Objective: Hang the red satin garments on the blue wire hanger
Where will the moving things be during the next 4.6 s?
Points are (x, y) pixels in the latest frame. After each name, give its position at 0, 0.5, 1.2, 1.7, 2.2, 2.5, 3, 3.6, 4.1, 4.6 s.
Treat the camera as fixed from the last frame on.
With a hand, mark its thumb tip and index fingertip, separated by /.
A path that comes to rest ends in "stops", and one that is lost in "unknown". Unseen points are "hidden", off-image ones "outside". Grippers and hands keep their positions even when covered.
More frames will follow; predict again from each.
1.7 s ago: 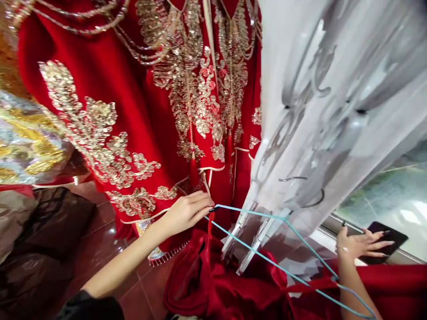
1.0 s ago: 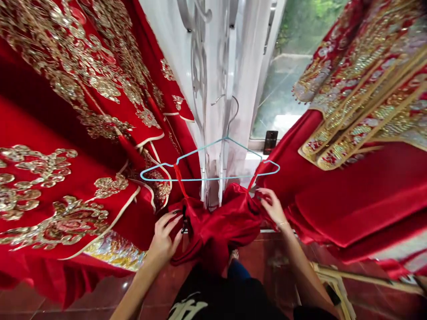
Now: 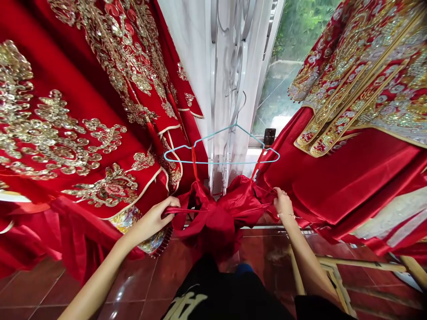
red satin dress: (219, 222) (218, 217) (217, 215) (220, 202) (222, 207) (219, 203) (218, 204) (215, 198) (219, 196) (225, 204)
left hand: (174, 212)/(178, 209) (166, 192)/(168, 191) (157, 168)/(144, 170) (173, 149)/(167, 142) (188, 145)/(186, 144) (174, 162)/(178, 152) (176, 183)/(168, 187) (172, 155)/(162, 148) (218, 133)/(217, 134) (214, 134)/(228, 126)
right hand: (271, 197)/(270, 189) (262, 190)/(265, 196) (288, 177)/(294, 164) (271, 162)/(295, 132) (265, 154)/(283, 119) (277, 169)/(281, 152) (279, 159)/(276, 148) (273, 149)/(271, 149) (274, 150)/(269, 148) (283, 155)/(271, 146)

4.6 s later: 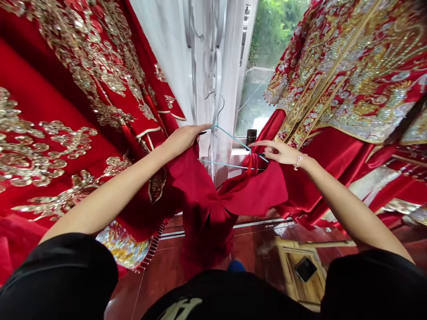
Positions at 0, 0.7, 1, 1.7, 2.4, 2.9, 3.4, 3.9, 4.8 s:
red satin dress: (212, 204) (207, 197) (206, 191) (206, 191) (209, 194) (209, 195) (212, 202) (212, 201) (212, 194)
left hand: (197, 136)/(210, 128) (195, 143)/(203, 129) (161, 215)/(167, 203) (208, 211)/(218, 208) (183, 157)/(186, 132) (176, 158)/(176, 132) (175, 157)/(176, 139) (180, 157)/(178, 139) (157, 136)/(168, 134)
right hand: (262, 153)/(252, 146) (250, 104)/(257, 87) (275, 184)/(272, 179) (267, 196)/(272, 188) (248, 156)/(247, 142) (250, 155)/(248, 145) (252, 159)/(251, 147) (252, 160)/(251, 148) (263, 151)/(266, 150)

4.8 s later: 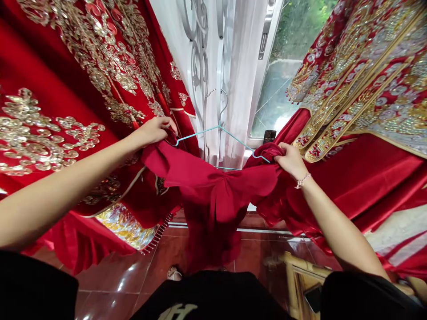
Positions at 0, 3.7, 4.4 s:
red satin dress: (213, 196) (201, 240) (205, 246)
left hand: (162, 134)/(175, 132) (209, 227)/(211, 227) (208, 222)/(204, 231)
right hand: (275, 157)/(277, 155) (222, 232)/(228, 225) (226, 231)/(233, 222)

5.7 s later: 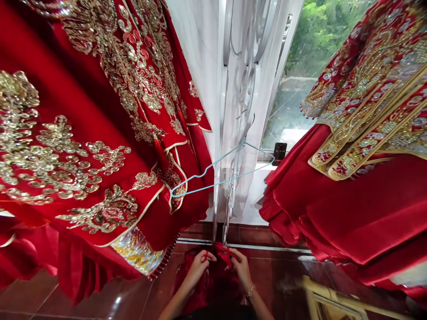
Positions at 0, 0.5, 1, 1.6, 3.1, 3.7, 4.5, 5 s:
red satin dress: (215, 276) (232, 242) (236, 240) (236, 251) (216, 257) (222, 251) (224, 250) (219, 253)
blue wire hanger: (234, 165) (234, 165) (237, 168) (243, 163) (242, 175) (240, 170) stops
left hand: (213, 263)/(212, 259) (171, 244)/(179, 231) (161, 245)/(173, 228) (167, 244)/(177, 229) (198, 140)/(204, 162) (191, 242)/(185, 249) (175, 223)/(177, 217) (166, 215)/(169, 213)
right hand: (228, 258)/(224, 252) (281, 186)/(281, 177) (277, 167)/(275, 158) (282, 172)/(279, 167) (288, 187)/(279, 184) (293, 200)/(300, 188) (275, 228)/(274, 226) (286, 233)/(285, 222)

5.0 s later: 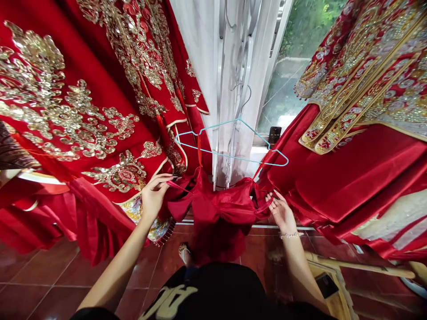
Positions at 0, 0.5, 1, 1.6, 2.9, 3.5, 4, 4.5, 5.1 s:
red satin dress: (217, 213) (220, 203) (222, 195) (219, 194) (217, 192) (225, 190) (228, 191) (231, 186) (223, 182)
left hand: (171, 182)/(173, 181) (167, 153)/(156, 144) (173, 152)/(173, 149) (185, 127)/(184, 127) (174, 143)/(172, 137) (222, 125)/(218, 120) (221, 126)/(228, 125) (220, 127)/(229, 123) (178, 163)/(173, 152)
right hand: (274, 199)/(274, 192) (285, 169)/(321, 156) (283, 147)/(306, 121) (277, 157)/(270, 150) (284, 146)/(275, 144) (281, 158)/(275, 149) (288, 178)/(289, 177) (265, 136)/(271, 136) (302, 152)/(305, 156)

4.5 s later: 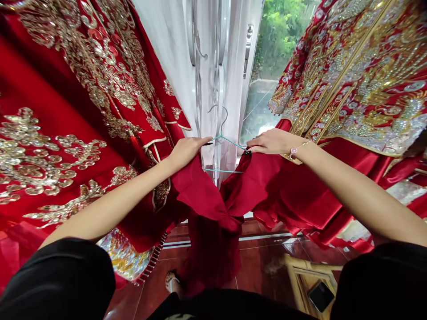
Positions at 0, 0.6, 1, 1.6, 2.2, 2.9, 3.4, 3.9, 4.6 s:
red satin dress: (217, 204) (208, 202) (210, 201) (213, 198) (212, 204) (211, 211) (212, 211) (213, 207) (214, 228)
left hand: (201, 144)/(211, 140) (156, 186)/(151, 174) (197, 233)/(196, 220) (185, 204)/(194, 195) (174, 161)/(186, 143) (182, 164)/(184, 143) (180, 161)/(187, 141) unknown
right hand: (246, 151)/(252, 150) (281, 165)/(285, 168) (221, 240)/(224, 240) (262, 199)/(258, 191) (253, 168)/(250, 149) (255, 167)/(252, 152) (254, 168)/(254, 151) (271, 161)/(274, 162) (273, 207)/(280, 207)

